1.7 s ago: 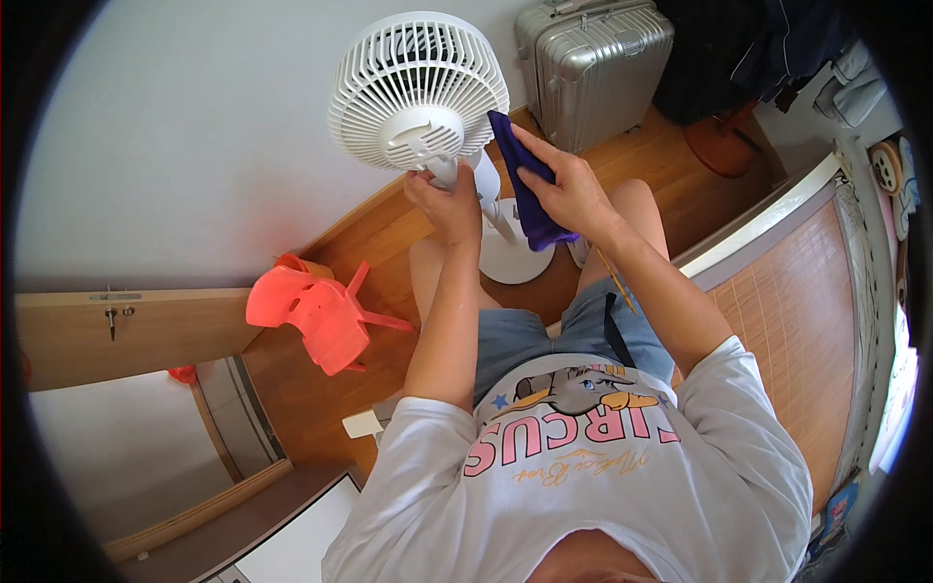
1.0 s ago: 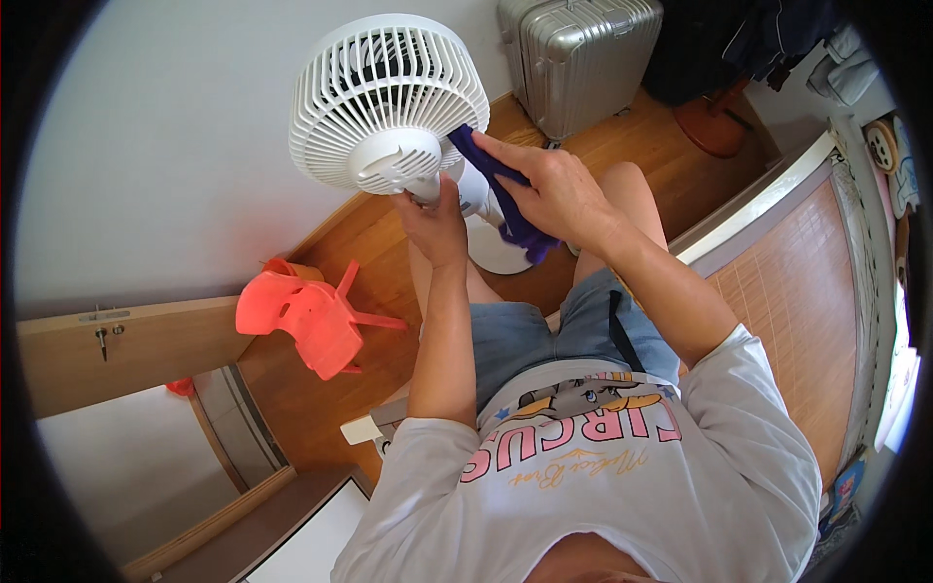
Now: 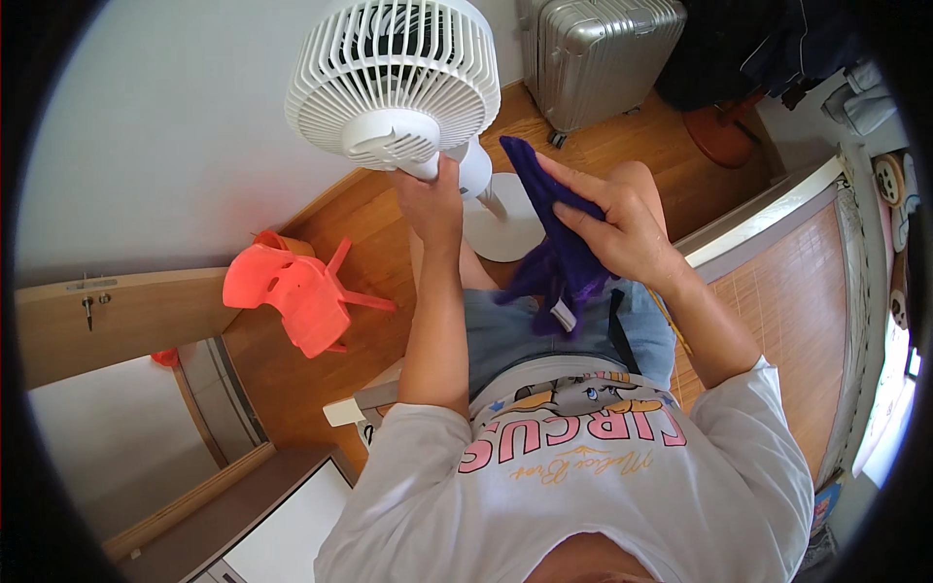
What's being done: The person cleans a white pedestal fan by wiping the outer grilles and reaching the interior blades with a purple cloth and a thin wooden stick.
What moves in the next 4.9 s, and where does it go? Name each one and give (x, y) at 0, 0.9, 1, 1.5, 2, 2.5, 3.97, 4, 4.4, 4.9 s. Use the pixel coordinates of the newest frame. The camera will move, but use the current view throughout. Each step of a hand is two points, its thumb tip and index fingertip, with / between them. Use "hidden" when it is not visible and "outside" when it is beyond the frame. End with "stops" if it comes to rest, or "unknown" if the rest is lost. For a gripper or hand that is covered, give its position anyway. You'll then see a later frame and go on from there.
white pedestal fan: (395, 87) (416, 82) (417, 79) (416, 76) (426, 78) (439, 80) (428, 74) stops
purple cloth with wooden stick: (561, 240) (529, 208) (528, 209) (557, 224) (567, 195) (555, 211) (586, 195) (584, 189) (550, 177) (589, 174)
left hand: (448, 158)/(409, 147) (465, 152)/(437, 146) (463, 152)/(433, 144) (461, 144)/(422, 138) (469, 146)/(425, 137) (476, 150)/(437, 138) (470, 138)/(426, 129) (470, 138)/(426, 131) (476, 142)/(432, 133) (473, 142)/(432, 136)
right hand: (559, 209)/(537, 155) (518, 179)/(501, 126) (515, 182)/(498, 128) (552, 214)/(535, 159) (558, 154)/(540, 103) (552, 176)/(536, 132) (582, 169)/(565, 117) (579, 164)/(562, 112) (553, 160)/(537, 110) (586, 144)/(571, 93)

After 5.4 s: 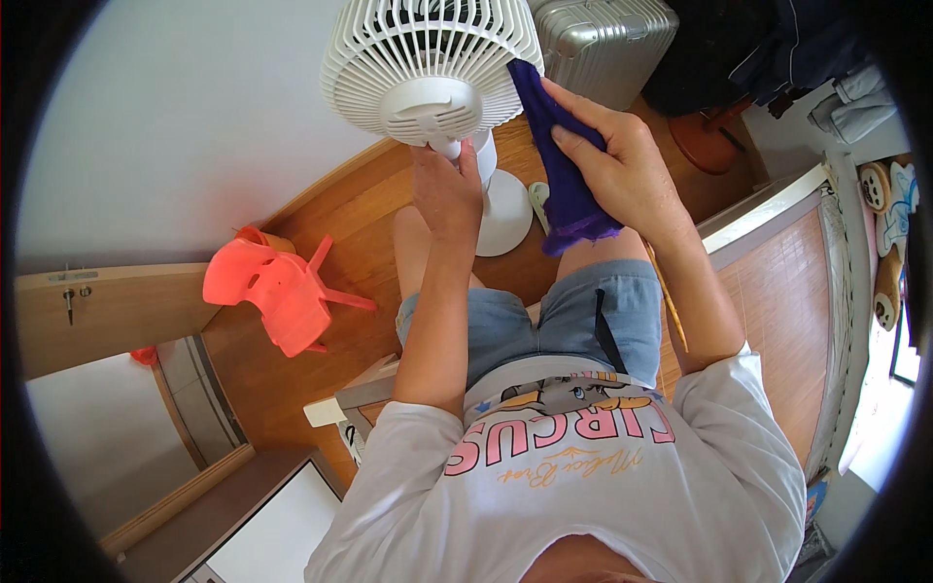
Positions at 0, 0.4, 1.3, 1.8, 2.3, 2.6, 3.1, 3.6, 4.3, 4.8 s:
white pedestal fan: (433, 67) (444, 69) (431, 66) (451, 61) (447, 60) (442, 58) (438, 71) (413, 92) (459, 90) (399, 78)
purple cloth with wooden stick: (563, 166) (546, 200) (529, 188) (543, 168) (533, 176) (534, 179) (605, 211) (634, 199) (569, 176) (553, 184)
left hand: (470, 139)/(428, 132) (470, 140)/(432, 134) (469, 137)/(419, 125) (478, 135)/(434, 127) (476, 145)/(424, 129) (471, 147)/(428, 130) (433, 151)/(420, 131) (391, 160)/(377, 133) (485, 5)/outside (353, 47)/outside
right hand: (558, 140)/(542, 93) (548, 171)/(537, 122) (529, 170)/(513, 119) (540, 151)/(527, 100) (537, 165)/(519, 113) (533, 163)/(519, 104) (606, 170)/(596, 123) (643, 167)/(628, 133) (586, 140)/(572, 123) (566, 152)/(554, 142)

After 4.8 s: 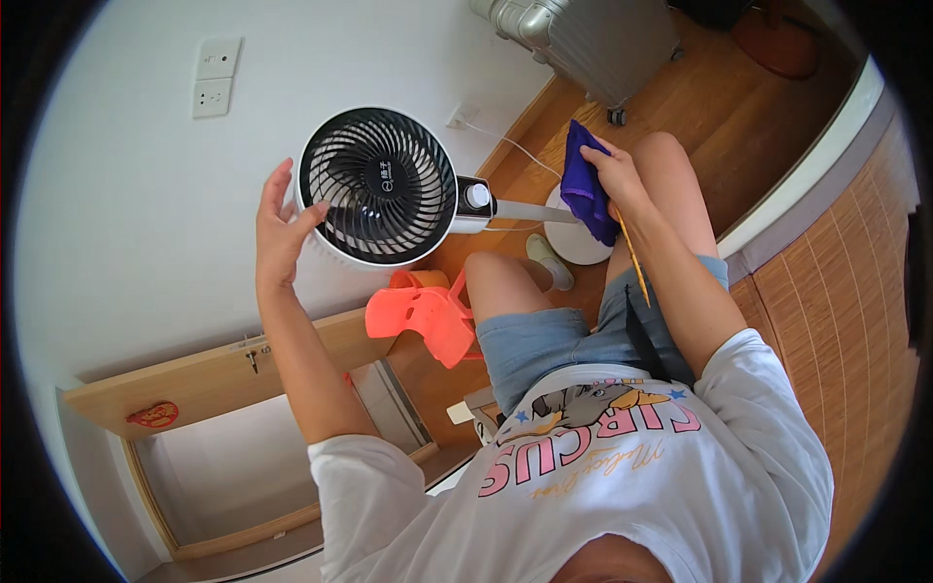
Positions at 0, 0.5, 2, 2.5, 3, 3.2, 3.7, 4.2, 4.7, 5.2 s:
white pedestal fan: (378, 188) (385, 191) (370, 210) (364, 239) (376, 247) (370, 244) (377, 192) (374, 182) stops
purple cloth with wooden stick: (586, 184) (597, 181) (520, 222) (461, 265) (486, 234) (464, 225) (507, 228) (493, 205) stops
left hand: (326, 202)/(293, 162) (328, 238)/(328, 166) (350, 224)/(309, 179) (360, 281)/(311, 226) (386, 297)/(327, 229) (380, 290)/(320, 226) (349, 183)/(315, 149) (344, 151)/(313, 123) (345, 145)/(312, 119) (338, 144)/(310, 121)
right hand: (581, 147)/(574, 139) (588, 145)/(582, 138) (506, 204)/(496, 175) (462, 259)/(432, 224) (445, 201)/(430, 175) (455, 216)/(430, 179) (500, 222)/(483, 190) (477, 189)/(464, 160) (462, 183)/(448, 156) (463, 186)/(453, 162)

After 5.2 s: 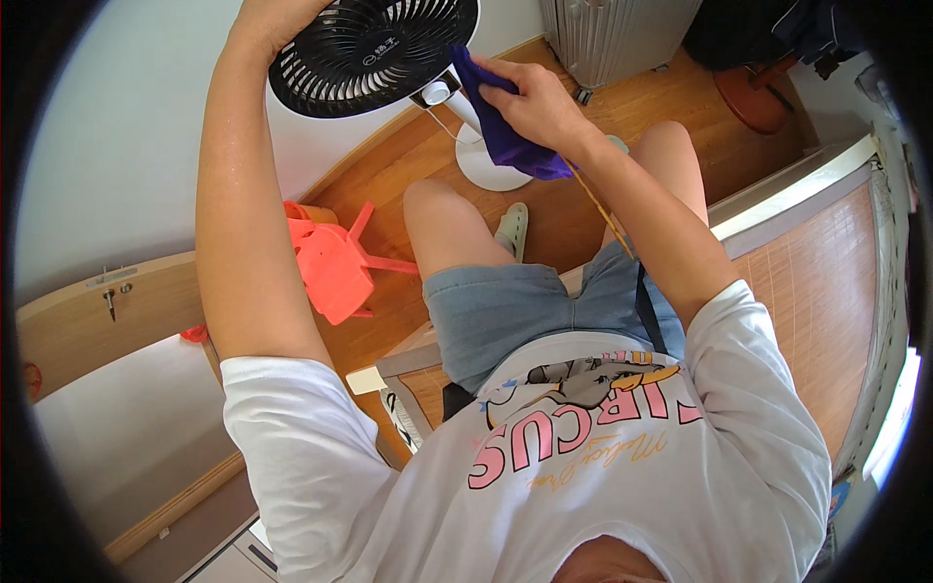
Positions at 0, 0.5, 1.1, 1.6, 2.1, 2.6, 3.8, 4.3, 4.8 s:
white pedestal fan: (376, 47) (382, 43) (393, 34) (384, 37) (395, 33) (396, 32) (407, 24) stops
purple cloth with wooden stick: (501, 125) (484, 124) (491, 119) (481, 148) (426, 156) (426, 108) (386, 133) (440, 152) (420, 150)
right hand: (485, 93)/(473, 65) (457, 76)/(455, 53) (462, 76)/(459, 47) (442, 84)/(429, 42) (414, 129)/(395, 83) (414, 96)/(394, 54) (379, 105)/(368, 70) (421, 114)/(397, 66) (389, 78)/(378, 43)

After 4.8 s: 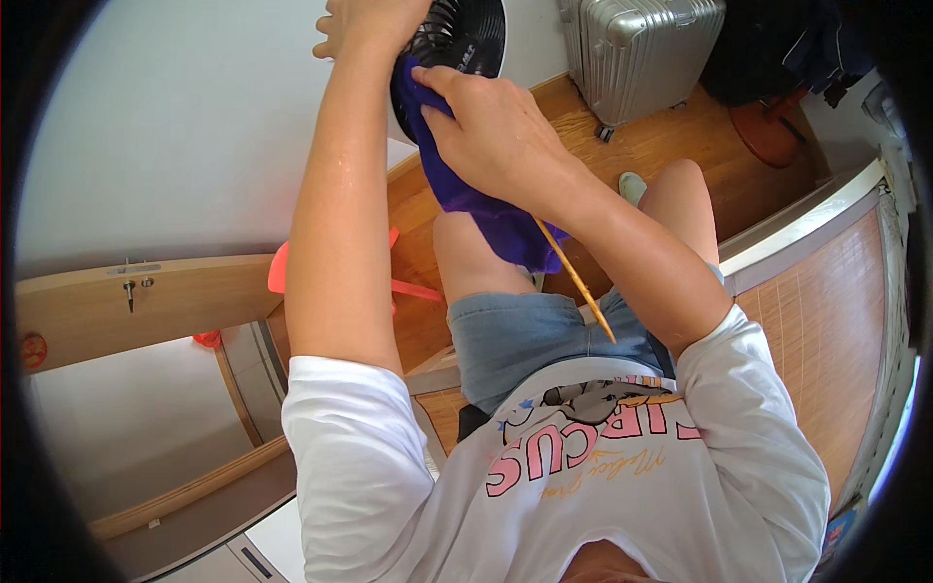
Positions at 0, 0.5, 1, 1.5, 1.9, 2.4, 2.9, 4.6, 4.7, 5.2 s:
white pedestal fan: (443, 58) (439, 61) (446, 60) (451, 57) (431, 62) (434, 62) (442, 61) (428, 66) (417, 67) (427, 68)
purple cloth with wooden stick: (461, 181) (478, 178) (458, 175) (462, 185) (483, 212) (469, 189) (465, 187) (471, 202) (471, 208) (445, 170)
left hand: outside outside outside outside outside/(339, 1) outside outside outside stops
right hand: (437, 112)/(426, 78) (472, 136)/(460, 96) (453, 146)/(444, 104) (444, 123)/(459, 106) (461, 160)/(469, 144) (453, 145)/(462, 137) (446, 142)/(452, 133) (461, 168)/(467, 156) (462, 175)/(465, 160) (441, 131)/(450, 120)

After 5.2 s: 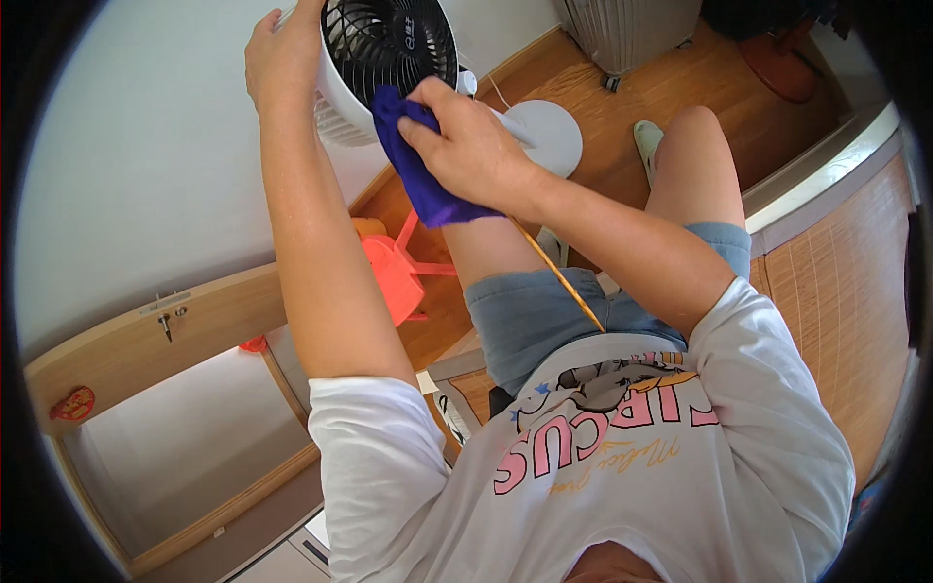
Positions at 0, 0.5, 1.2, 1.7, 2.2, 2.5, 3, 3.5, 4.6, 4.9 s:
white pedestal fan: (386, 61) (383, 60) (374, 61) (372, 64) (368, 64) (370, 64) (375, 68) (369, 71) (381, 73) (394, 65)
purple cloth with wooden stick: (421, 166) (425, 178) (450, 184) (450, 189) (469, 197) (452, 188) (448, 180) (480, 189) (467, 180) (461, 163)
left hand: outside/(274, 18) outside/(288, 12) outside/(302, 4) outside/(298, 4) outside/(295, 8) outside/(296, 5) outside/(293, 7) outside outside/(301, 6) outside/(288, 4)
right hand: (406, 128)/(419, 112) (414, 142)/(421, 124) (429, 153)/(433, 135) (428, 154)/(432, 138) (449, 162)/(448, 144) (439, 161)/(436, 141) (428, 149)/(432, 135) (458, 163)/(459, 145) (448, 149)/(450, 134) (444, 137)/(449, 126)

